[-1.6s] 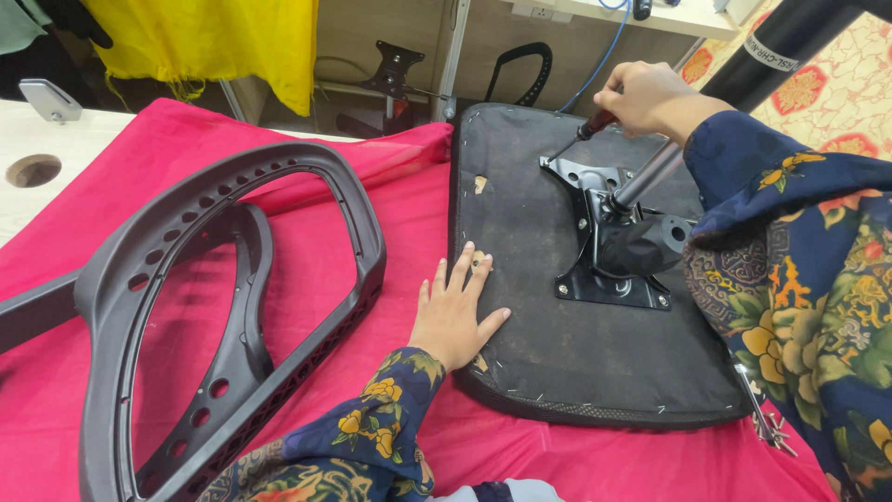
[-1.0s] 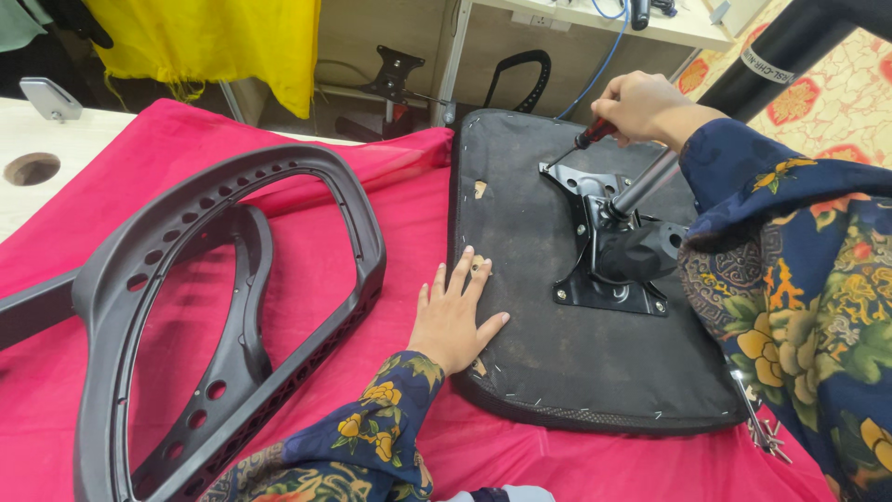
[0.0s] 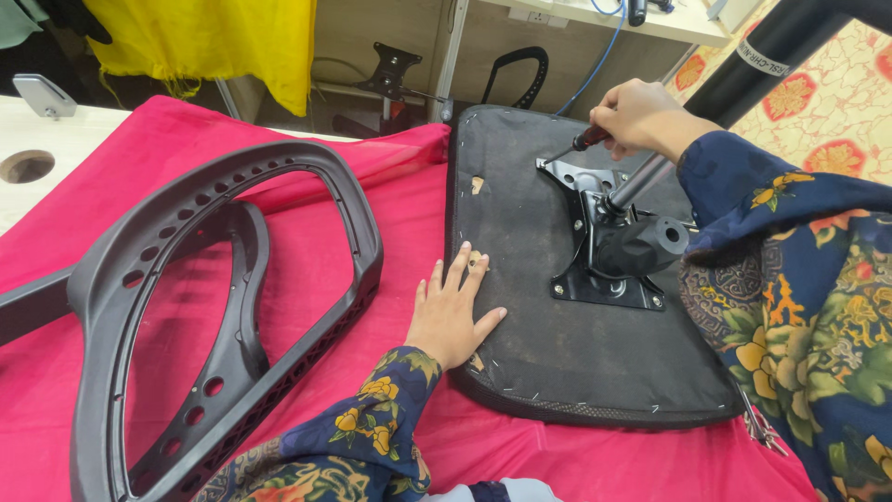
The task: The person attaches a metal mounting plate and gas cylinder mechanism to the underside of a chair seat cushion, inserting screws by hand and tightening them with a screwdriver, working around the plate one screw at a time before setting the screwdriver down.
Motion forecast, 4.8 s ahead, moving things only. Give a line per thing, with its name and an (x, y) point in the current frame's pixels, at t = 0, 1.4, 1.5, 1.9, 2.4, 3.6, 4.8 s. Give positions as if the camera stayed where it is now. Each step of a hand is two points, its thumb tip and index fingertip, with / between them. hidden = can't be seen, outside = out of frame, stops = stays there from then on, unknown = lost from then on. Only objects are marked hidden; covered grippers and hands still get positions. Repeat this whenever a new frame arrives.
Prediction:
right hand: (596, 114)/(602, 130) (589, 112)/(604, 125) (590, 108)/(606, 129) (590, 103)/(603, 108) (590, 124)/(601, 124) (580, 119)/(604, 117) (594, 100)/(607, 112)

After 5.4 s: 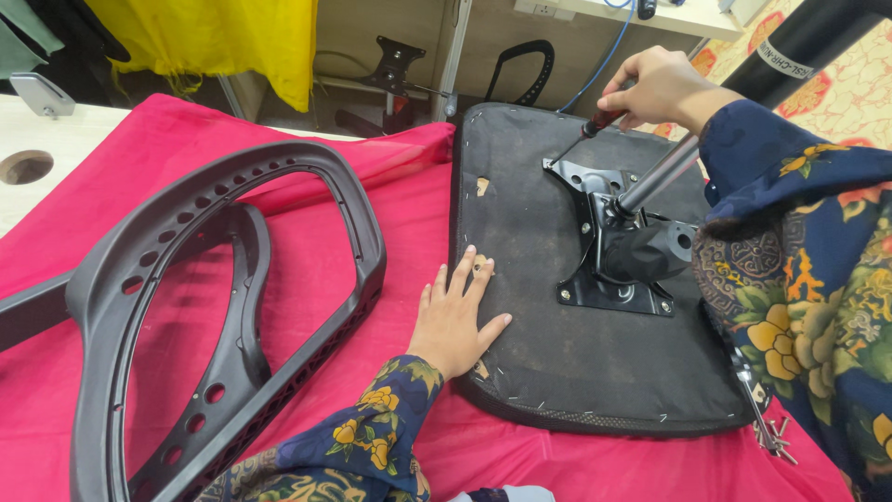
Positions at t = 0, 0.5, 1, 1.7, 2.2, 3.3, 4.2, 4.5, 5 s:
screwdriver with red and black handle: (591, 127) (592, 128) (593, 132) (590, 137) (594, 134) (601, 225) (576, 378) (580, 384) (743, 379)
right hand: (605, 104)/(618, 105) (611, 102)/(618, 85) (612, 106)/(617, 96) (597, 119)/(609, 108) (614, 98)/(611, 111) (620, 256)/(604, 235) (603, 414)/(605, 384) (608, 417)/(608, 387) (770, 422)/(770, 392)

